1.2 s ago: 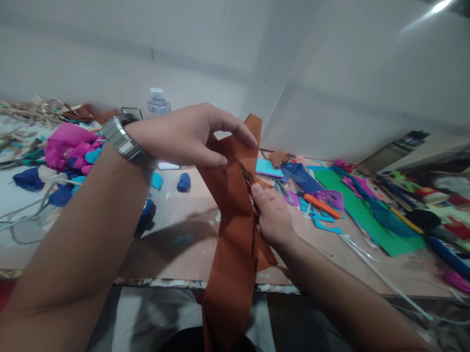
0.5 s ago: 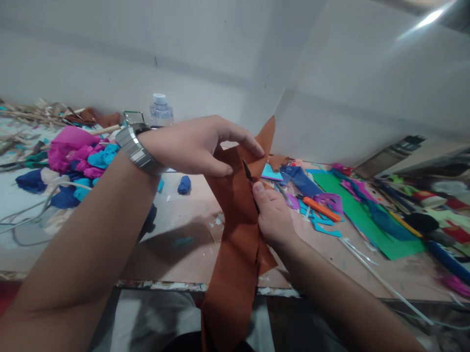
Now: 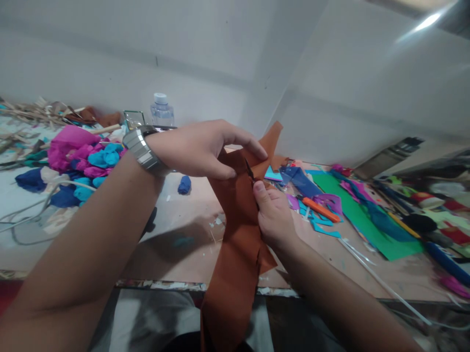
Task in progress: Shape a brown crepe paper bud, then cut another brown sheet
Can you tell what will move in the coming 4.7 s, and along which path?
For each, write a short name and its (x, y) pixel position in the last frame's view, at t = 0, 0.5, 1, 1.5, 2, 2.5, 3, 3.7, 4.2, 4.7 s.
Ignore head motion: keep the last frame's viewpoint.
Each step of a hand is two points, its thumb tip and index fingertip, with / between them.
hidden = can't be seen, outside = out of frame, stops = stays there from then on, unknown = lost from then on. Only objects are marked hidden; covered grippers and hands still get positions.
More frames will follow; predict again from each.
brown crepe paper strip: (236, 242) (236, 243) (236, 243) (237, 244) (236, 247) (233, 242) (239, 191) (193, 211) (179, 216) (180, 218)
brown crepe paper sheet: (265, 251) (264, 252) (265, 252) (265, 252) (268, 255) (267, 254) (343, 168) (214, 142) (237, 161) (237, 161)
small thread snips: (250, 173) (249, 174) (250, 173) (251, 172) (252, 174) (253, 183) (237, 156) (227, 139) (218, 170) (225, 178)
left hand: (234, 173)/(265, 161) (234, 175)/(267, 162) (234, 175)/(267, 162) (234, 176)/(269, 161) (238, 178)/(274, 170) (235, 168)/(271, 147) (201, 41)/(210, 71) (131, 132)/(125, 119) (103, 157)/(97, 156) unknown
right hand: (255, 179)/(237, 192) (253, 178)/(243, 202) (253, 178)/(244, 200) (254, 178)/(241, 197) (255, 177)/(239, 177) (243, 190)/(234, 190) (316, 187)/(309, 168) (225, 142)/(227, 133) (218, 173)/(218, 172) (219, 237)/(217, 215)

